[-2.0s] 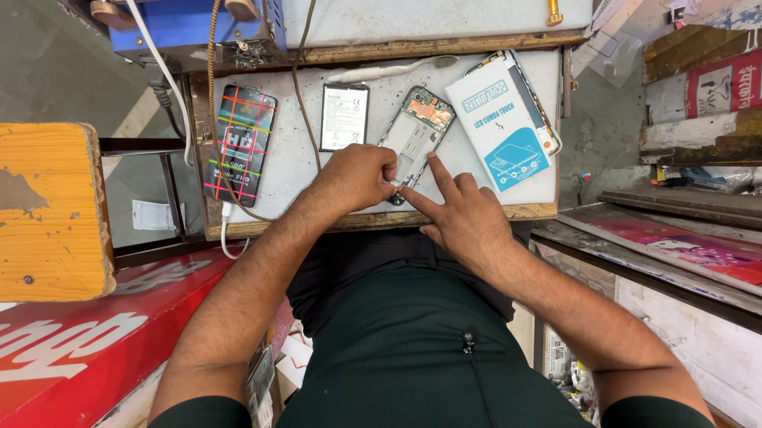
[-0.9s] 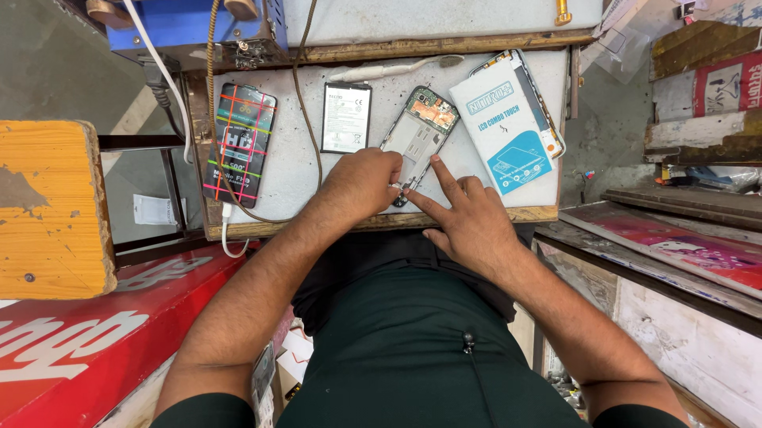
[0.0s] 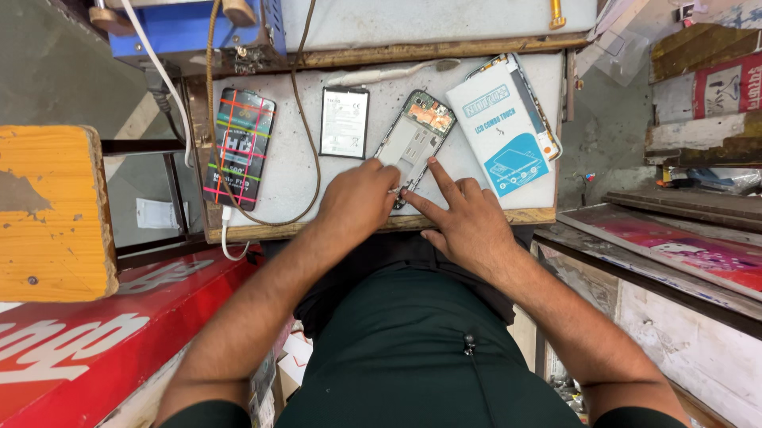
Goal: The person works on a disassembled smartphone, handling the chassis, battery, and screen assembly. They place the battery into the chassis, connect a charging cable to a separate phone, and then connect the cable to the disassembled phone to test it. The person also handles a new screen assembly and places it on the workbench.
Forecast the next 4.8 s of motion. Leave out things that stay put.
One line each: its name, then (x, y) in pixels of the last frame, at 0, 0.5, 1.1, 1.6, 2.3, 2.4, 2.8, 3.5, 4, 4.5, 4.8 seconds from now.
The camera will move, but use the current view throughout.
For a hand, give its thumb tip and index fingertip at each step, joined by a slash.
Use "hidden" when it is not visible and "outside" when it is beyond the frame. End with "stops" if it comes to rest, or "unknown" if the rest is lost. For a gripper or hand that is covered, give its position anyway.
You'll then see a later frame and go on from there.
left hand: (393, 196)/(392, 184) (387, 218)/(393, 196) (389, 210)/(388, 190) (392, 199)/(383, 195) stops

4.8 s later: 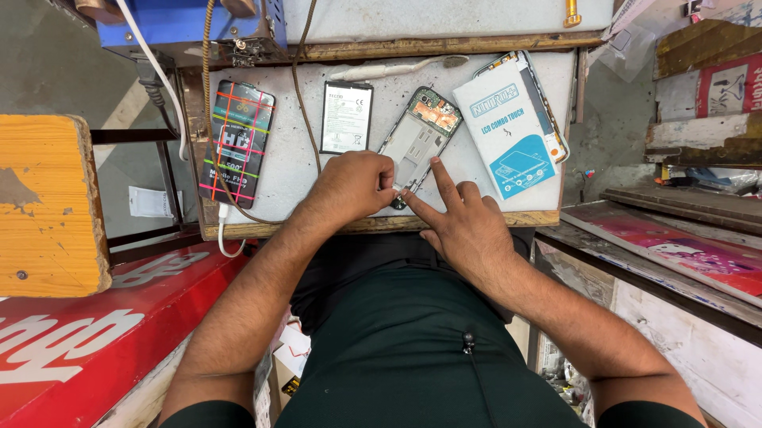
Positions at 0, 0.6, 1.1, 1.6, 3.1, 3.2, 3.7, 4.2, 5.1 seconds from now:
opened smartphone chassis: (416, 144) (416, 144) (416, 144) (419, 161) (402, 145) (401, 147) (397, 151) (402, 155) (398, 166)
left hand: (395, 195)/(381, 191) (396, 199)/(381, 194) (398, 204)/(390, 147) (418, 205)/(387, 131) (420, 218)/(390, 157) (422, 220)/(391, 158) (423, 218)/(386, 156) (430, 220)/(393, 161) (433, 229)/(378, 159)
right hand: (424, 239)/(402, 195) (423, 236)/(409, 194) (419, 215)/(420, 181) (439, 211)/(443, 182) (438, 230)/(431, 196) (438, 231)/(431, 198) (435, 230)/(429, 200) (444, 228)/(438, 205) (446, 235)/(441, 206)

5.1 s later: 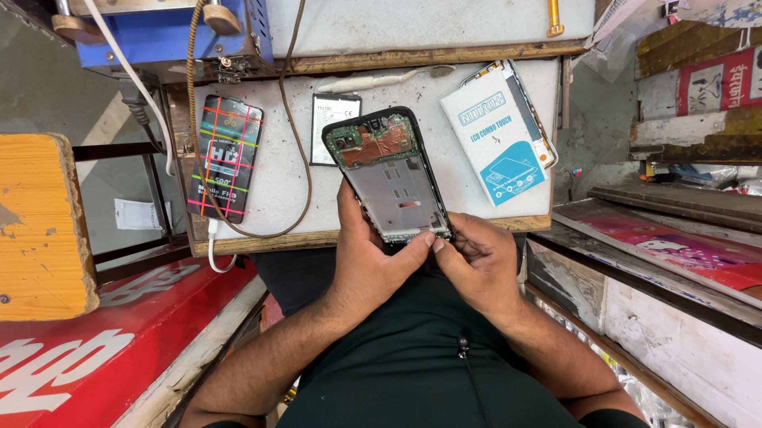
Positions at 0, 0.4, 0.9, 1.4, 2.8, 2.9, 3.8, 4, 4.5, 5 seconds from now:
opened smartphone chassis: (389, 176) (391, 174) (394, 173) (392, 172) (409, 171) (407, 171) (410, 174) (405, 167) (409, 168) (414, 170)
right hand: (438, 242)/(432, 213) (439, 248)/(434, 215) (441, 242)/(432, 220) (443, 242)/(432, 215) (441, 236)/(433, 220) (439, 237)/(431, 219) (442, 238)/(434, 222) (456, 233)/(434, 213) (457, 233)/(434, 209) (451, 237)/(432, 216)

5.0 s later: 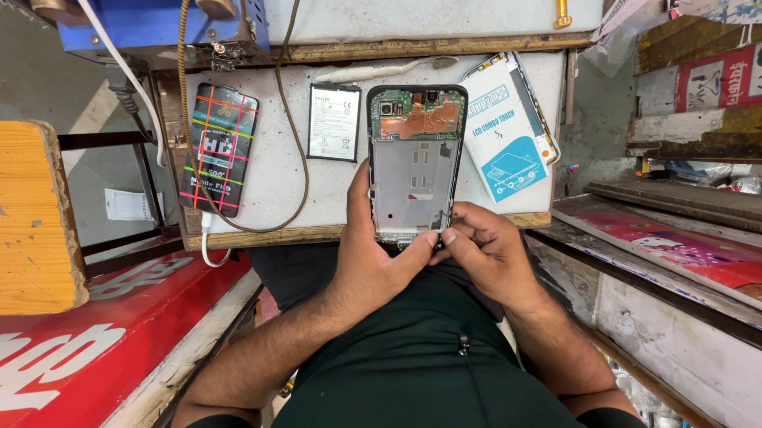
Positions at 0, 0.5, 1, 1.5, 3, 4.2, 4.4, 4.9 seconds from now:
left hand: (426, 238)/(377, 156) (428, 242)/(387, 161) (418, 234)/(373, 160) (419, 225)/(372, 153) (406, 221)/(386, 168) (413, 232)/(383, 158) (412, 234)/(385, 159) (406, 219)/(378, 146)
right hand: (450, 233)/(431, 212) (454, 216)/(440, 203) (434, 235)/(419, 195) (448, 216)/(435, 210) (453, 166)/(448, 160) (466, 163)/(450, 162) (462, 167)/(454, 173) (469, 151)/(462, 154)

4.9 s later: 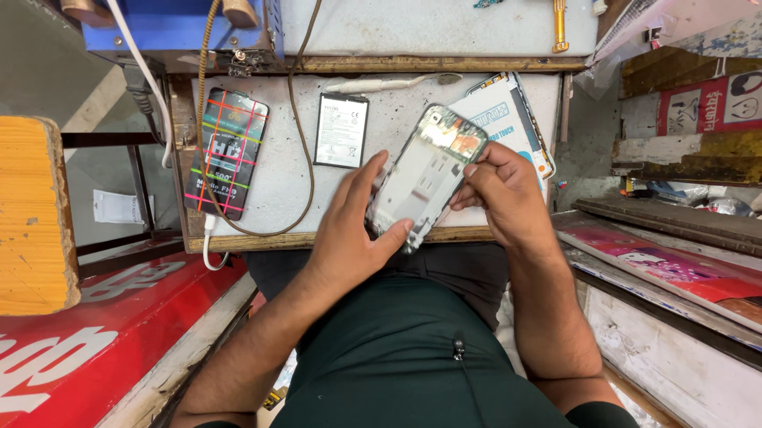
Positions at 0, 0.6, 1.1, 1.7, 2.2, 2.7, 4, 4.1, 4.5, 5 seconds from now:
opened smartphone chassis: (425, 177) (433, 159) (435, 160) (437, 162) (443, 164) (437, 157) (442, 155) (443, 155) (445, 154) (452, 151)
left hand: (406, 227)/(381, 155) (425, 211)/(428, 202) (424, 217)/(431, 199) (422, 223)/(432, 205) (437, 232)/(442, 217) (431, 228)/(430, 214) (428, 222)/(399, 157) (428, 222)/(399, 156) (429, 224)/(396, 154) (435, 225)/(430, 212)
right hand: (467, 164)/(460, 166) (478, 169)/(469, 156) (482, 171)/(477, 151) (481, 170)/(476, 147) (486, 168)/(483, 147) (440, 202)/(458, 153) (450, 208)/(451, 164) (451, 210)/(451, 167) (452, 207)/(450, 167) (457, 205)/(459, 165)

